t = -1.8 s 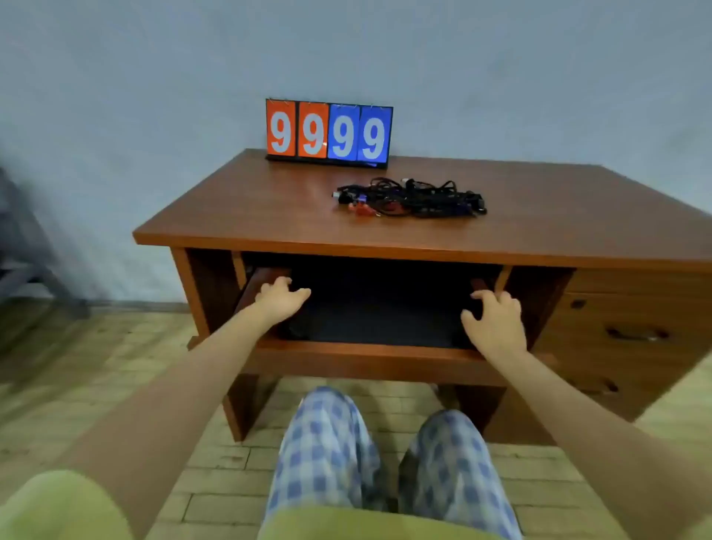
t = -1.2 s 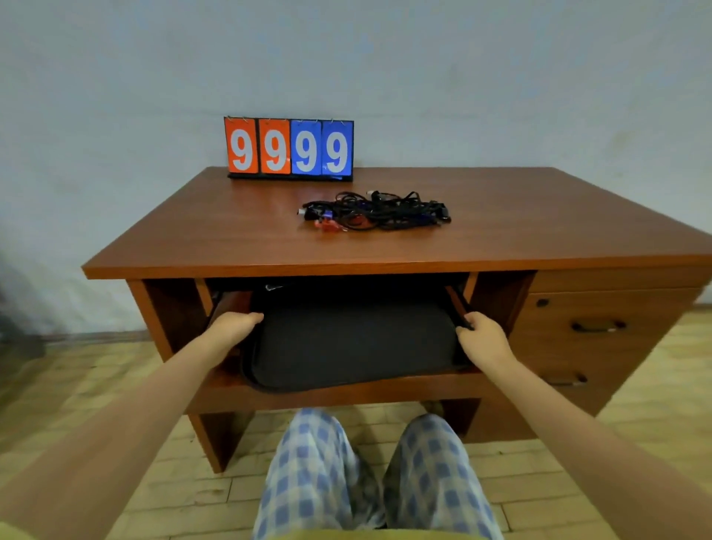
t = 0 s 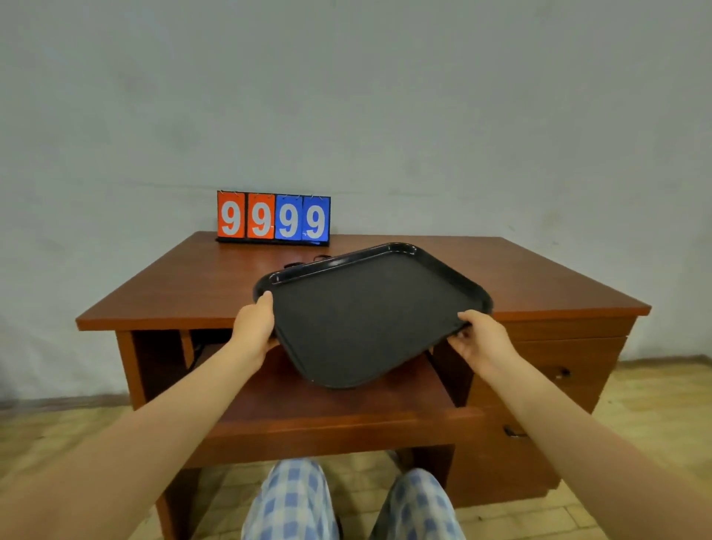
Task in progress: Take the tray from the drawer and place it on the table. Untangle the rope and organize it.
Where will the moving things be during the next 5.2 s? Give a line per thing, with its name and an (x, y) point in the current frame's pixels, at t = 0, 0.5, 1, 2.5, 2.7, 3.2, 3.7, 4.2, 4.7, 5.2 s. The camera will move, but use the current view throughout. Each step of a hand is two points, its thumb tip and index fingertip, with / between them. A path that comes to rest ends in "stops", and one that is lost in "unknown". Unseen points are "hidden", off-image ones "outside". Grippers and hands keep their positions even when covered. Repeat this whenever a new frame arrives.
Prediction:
black plastic tray: (367, 312) (321, 286) (235, 277) (262, 282) (263, 284) (252, 282) stops
tangled bundle of black cords with whistles: (311, 261) (311, 261) (311, 261) (311, 261) (311, 261) (311, 261) (311, 261) (379, 253) (375, 258) (366, 265)
red whistle with black cord: hidden hidden hidden hidden hidden hidden (346, 280) (347, 241) (361, 213) (359, 223)
left hand: (271, 293)/(281, 300) (241, 280)/(247, 287) (162, 295)/(165, 301) (199, 284)/(202, 290) (196, 284)/(198, 285) (320, 272)/(323, 270) (333, 279)/(335, 269) (347, 232)/(354, 241) (360, 207)/(370, 211) (358, 218)/(369, 221)
right hand: (452, 317)/(452, 308) (375, 289)/(366, 276) (299, 291)/(288, 287) (309, 289)/(315, 286) (312, 289)/(315, 290) (370, 286)/(364, 284) (354, 278)/(351, 269) (402, 243)/(397, 249) (369, 243)/(361, 244) (377, 235)/(369, 244)

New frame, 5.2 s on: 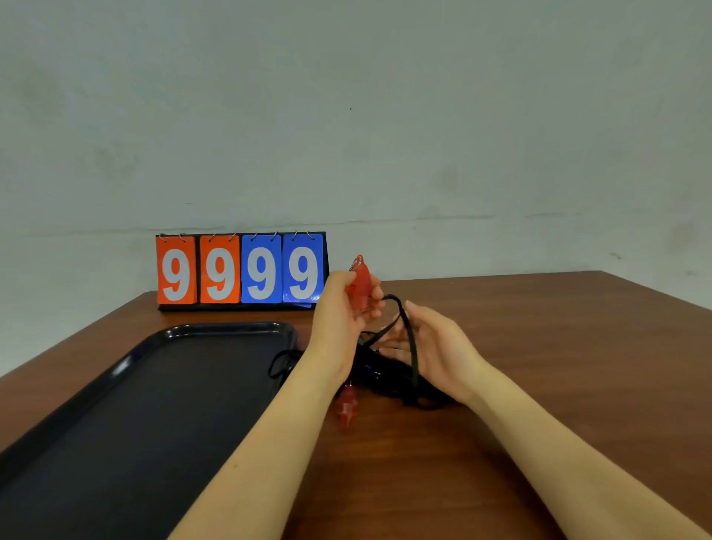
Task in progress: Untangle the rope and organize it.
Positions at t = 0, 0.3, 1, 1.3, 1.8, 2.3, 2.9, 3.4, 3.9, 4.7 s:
tangled bundle of black cords with whistles: (380, 373) (380, 373) (408, 357) (407, 361) (406, 369) (418, 373) (394, 369) (390, 370) (395, 376) (405, 364)
red whistle with black cord: (359, 285) (359, 292) (344, 301) (357, 303) (375, 336) (363, 325) (351, 312) (325, 304) (335, 308) hidden
left hand: (356, 274)/(379, 281) (358, 281)/(378, 289) (352, 288)/(355, 309) (348, 292)/(362, 312) (374, 317)/(399, 309) (419, 317)/(428, 295) (344, 284)/(361, 287) (313, 280)/(330, 278) (337, 276)/(347, 284) (287, 288)/(292, 288)
right hand: (399, 305)/(384, 326) (393, 313)/(391, 331) (525, 252)/(506, 250) (478, 278)/(456, 289) (439, 301)/(434, 325) (433, 312)/(442, 338) (413, 341)/(431, 355) (415, 316)/(427, 337) (349, 373)/(352, 358) (496, 305)/(502, 319)

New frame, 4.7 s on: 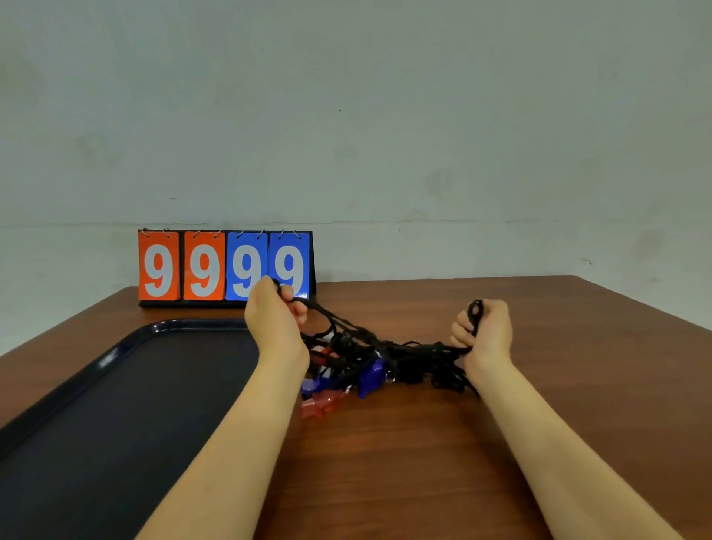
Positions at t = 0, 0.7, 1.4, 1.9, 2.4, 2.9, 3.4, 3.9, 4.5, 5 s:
tangled bundle of black cords with whistles: (387, 361) (357, 361) (400, 358) (394, 351) (381, 353) (392, 359) (396, 365) (392, 369) (397, 373) (400, 370)
left hand: (273, 285)/(279, 286) (273, 283)/(281, 283) (382, 323)/(380, 341) (335, 279)/(341, 301) (339, 281)/(340, 302) (350, 291)/(357, 306) (368, 296)/(361, 310) (354, 293)/(359, 297) (354, 293)/(365, 305) (369, 305)/(378, 316)
right hand: (474, 306)/(479, 319) (369, 345)/(385, 364) (415, 304)/(402, 327) (449, 300)/(434, 303) (386, 319)/(381, 296) (433, 295)/(422, 307) (398, 314)/(416, 318) (388, 325)/(379, 326) (392, 324)/(380, 324) (417, 294)/(408, 304)

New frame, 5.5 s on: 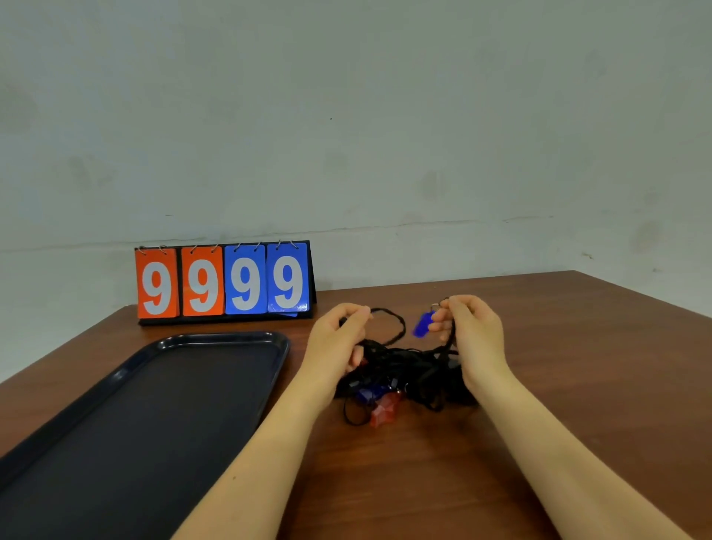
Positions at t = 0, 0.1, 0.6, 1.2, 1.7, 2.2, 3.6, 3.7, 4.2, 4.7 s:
red whistle with black cord: hidden hidden (355, 360) (334, 343) (335, 315) (352, 343) (349, 316) (356, 322) (363, 331) (397, 321)
left hand: (366, 309)/(375, 317) (361, 304)/(369, 311) (368, 309)/(374, 316) (338, 302)/(350, 311) (319, 298)/(331, 284) (362, 306)/(373, 319) (350, 305)/(355, 295) (360, 310)/(365, 300) (359, 314)/(360, 303) (385, 318)/(394, 308)
right hand: (452, 303)/(438, 306) (439, 310)/(428, 317) (405, 311)/(392, 332) (458, 312)/(468, 302) (367, 326)/(369, 356) (434, 299)/(438, 323) (379, 339)/(368, 343) (384, 333)/(373, 336) (382, 331)/(372, 338) (404, 313)/(389, 312)

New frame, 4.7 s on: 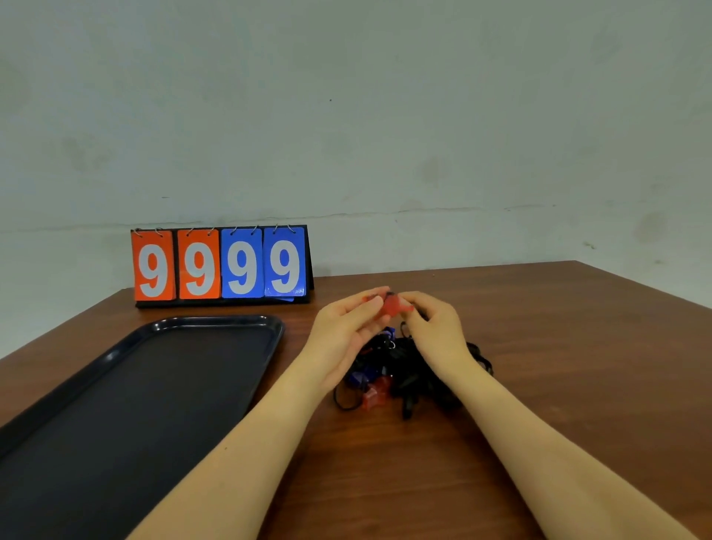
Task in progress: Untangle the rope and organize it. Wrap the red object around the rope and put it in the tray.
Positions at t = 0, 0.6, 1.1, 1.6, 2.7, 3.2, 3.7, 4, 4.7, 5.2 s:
red whistle with black cord: (392, 305) (363, 309) (384, 323) (397, 301) (404, 327) (405, 303) (386, 299) (380, 313) (415, 332) (392, 303)
left hand: (379, 302)/(390, 292) (354, 301)/(352, 290) (385, 316)/(389, 297) (380, 301)/(389, 292) (400, 320)/(407, 304) (387, 305)/(396, 294) (373, 307)/(376, 295) (371, 315)/(372, 300) (400, 329)/(414, 317) (380, 306)/(384, 295)
right hand: (400, 297)/(385, 297) (367, 342)/(355, 328) (417, 303)/(409, 317) (408, 315)/(396, 319) (419, 301)/(415, 325) (422, 306)/(416, 327) (398, 336)/(401, 346) (391, 345)/(389, 345) (422, 304)/(421, 326) (395, 327)/(386, 336)

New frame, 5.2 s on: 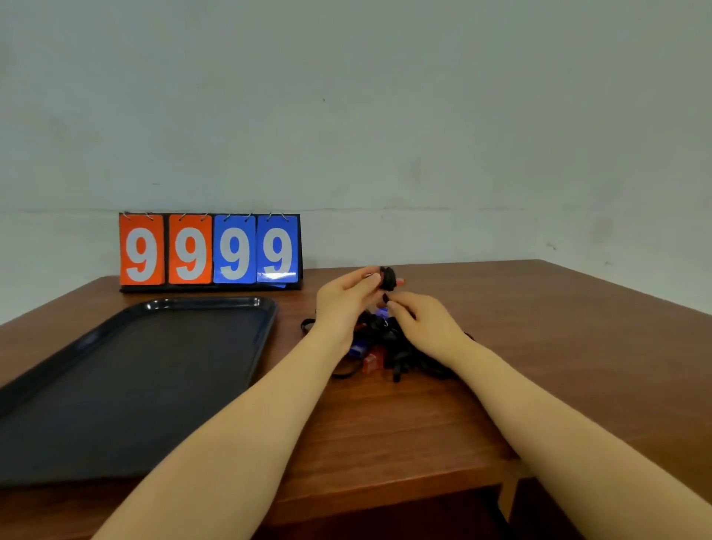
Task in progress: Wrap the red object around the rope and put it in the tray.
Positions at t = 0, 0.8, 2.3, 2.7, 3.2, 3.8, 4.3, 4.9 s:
red whistle with black cord: (387, 278) (397, 292) (386, 287) (387, 292) (391, 287) (393, 289) (388, 281) (388, 290)
left hand: (376, 280)/(379, 271) (384, 288)/(392, 279) (377, 277)/(378, 281) (374, 285)/(379, 285) (377, 288)/(387, 279) (387, 290)/(405, 285) (388, 278)/(403, 274) (384, 273)/(398, 293)
right hand: (390, 300)/(381, 310) (408, 276)/(410, 291) (402, 288)/(396, 284) (401, 290)/(399, 292) (402, 283)/(394, 280) (409, 278)/(404, 287) (406, 277)/(396, 276) (400, 284)/(395, 287)

